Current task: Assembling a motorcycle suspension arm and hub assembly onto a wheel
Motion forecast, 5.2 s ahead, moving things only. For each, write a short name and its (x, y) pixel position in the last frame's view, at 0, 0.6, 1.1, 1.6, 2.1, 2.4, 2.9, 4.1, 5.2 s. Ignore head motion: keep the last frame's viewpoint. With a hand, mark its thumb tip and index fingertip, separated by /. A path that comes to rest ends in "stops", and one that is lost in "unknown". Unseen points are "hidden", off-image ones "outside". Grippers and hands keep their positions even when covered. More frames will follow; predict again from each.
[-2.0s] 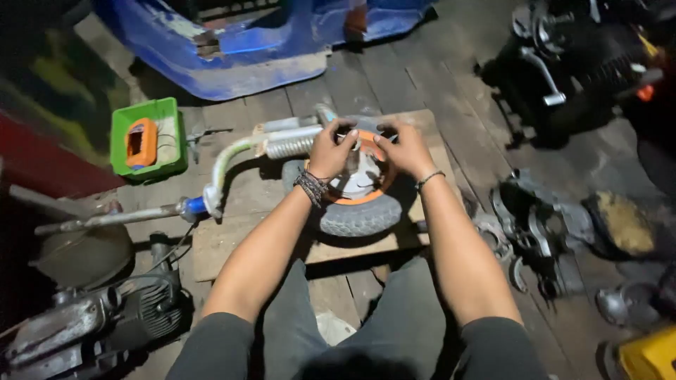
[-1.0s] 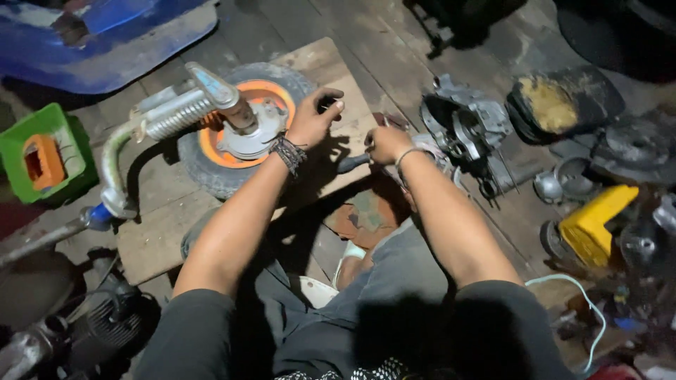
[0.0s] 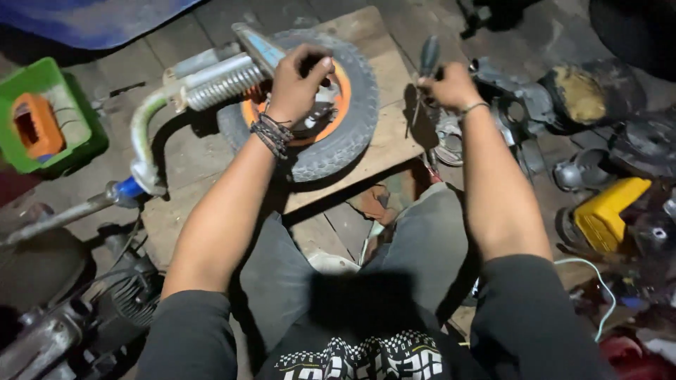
black-handled screwdriver: (425, 74) (388, 109) (396, 122) hidden hidden hidden hidden hidden hidden
left hand: (330, 59)/(331, 57) (279, 30)/(283, 30) (244, 41)/(247, 38) (215, 80)/(215, 72) (250, 67)/(248, 60) (255, 63)/(253, 58) (254, 69)/(254, 65) (276, 66)/(269, 60) (292, 74)/(270, 59)
right hand: (418, 81)/(428, 86) (382, 120)/(397, 116) (383, 90)/(401, 86) (321, 79)/(327, 75) (317, 78)/(324, 75) (320, 78)/(323, 77) (330, 63)/(333, 54) (323, 67)/(325, 69) (319, 76)/(325, 70)

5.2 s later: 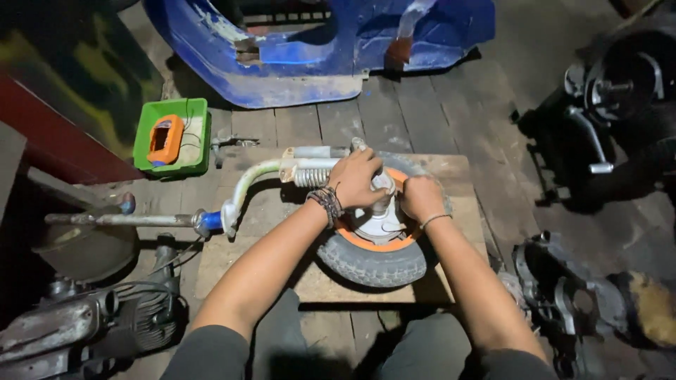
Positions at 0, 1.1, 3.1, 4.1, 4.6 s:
right hand: (403, 196)/(410, 193) (408, 196)/(411, 194) (411, 200)/(414, 202) (407, 182)/(407, 182) (409, 189)/(410, 187)

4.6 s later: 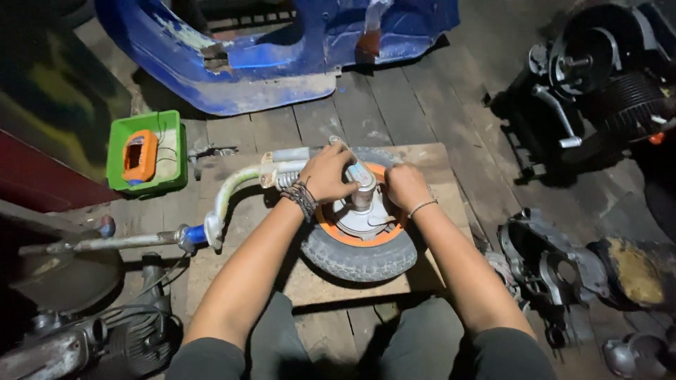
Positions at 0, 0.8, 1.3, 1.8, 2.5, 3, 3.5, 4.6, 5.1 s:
left hand: (359, 186)/(352, 165) (360, 187)/(351, 166) (367, 185)/(352, 167) (365, 187)/(353, 168) (365, 189)/(353, 167) (367, 187)/(355, 166) (366, 187)/(354, 166) (366, 186)/(359, 150) (375, 189)/(363, 160)
right hand: (392, 182)/(392, 180) (400, 192)/(401, 189) (399, 193)/(401, 191) (394, 187)/(393, 185) (412, 173)/(412, 169) (395, 189)/(396, 189) (393, 179)/(396, 177) (396, 189)/(399, 186) (395, 190)/(397, 188)

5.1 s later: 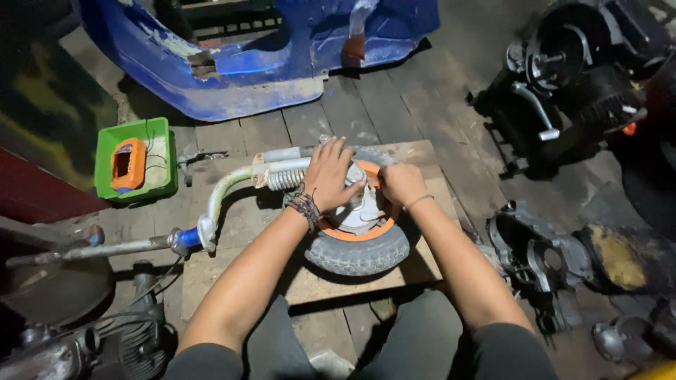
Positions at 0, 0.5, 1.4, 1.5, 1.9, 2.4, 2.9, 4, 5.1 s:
left hand: (366, 182)/(354, 154) (371, 183)/(354, 160) (372, 184)/(356, 161) (370, 183)/(358, 159) (369, 185)/(356, 161) (369, 185)/(356, 157) (369, 184)/(352, 169) (360, 175)/(348, 169) (356, 172)/(347, 170)
right hand: (386, 184)/(388, 183) (384, 185)/(384, 184) (381, 183)/(386, 180) (383, 187)/(387, 186) (384, 184)/(388, 184) (389, 190)/(392, 186) (394, 167)/(394, 163) (398, 165)/(398, 160) (405, 152)/(407, 151)

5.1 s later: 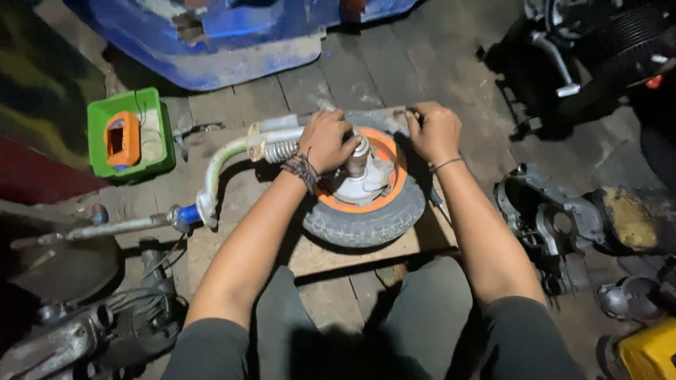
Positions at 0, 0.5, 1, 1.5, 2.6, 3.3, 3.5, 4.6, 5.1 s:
left hand: (357, 140)/(347, 137) (356, 144)/(349, 133) (361, 148)/(350, 142) (359, 147)/(350, 142) (372, 148)/(358, 141) (375, 154)/(362, 141) (377, 152)/(362, 141) (373, 152)/(360, 145) (373, 152)/(359, 146)
right hand: (409, 116)/(410, 114) (392, 134)/(392, 131) (398, 137)/(397, 133) (391, 143)/(390, 138) (393, 147)/(393, 141) (397, 143)/(396, 137) (398, 157)/(405, 153) (389, 165)/(393, 163) (395, 154)/(393, 148)

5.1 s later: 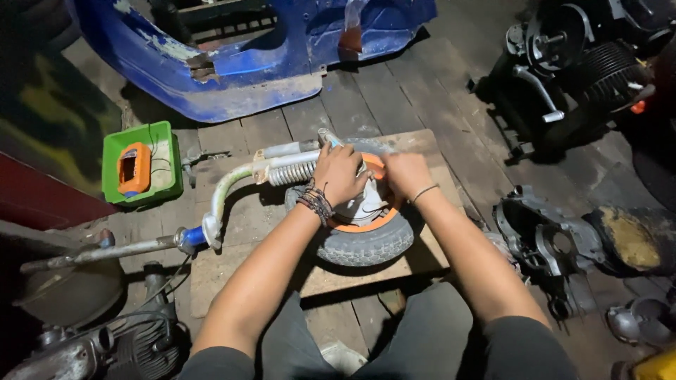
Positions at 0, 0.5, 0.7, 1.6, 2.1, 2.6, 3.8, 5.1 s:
right hand: (392, 176)/(389, 171) (392, 159)/(393, 157) (389, 191)/(393, 185) (391, 171)/(392, 170) (392, 163)/(395, 153) (401, 149)/(402, 147) (388, 166)/(391, 162) (377, 165)/(378, 165)

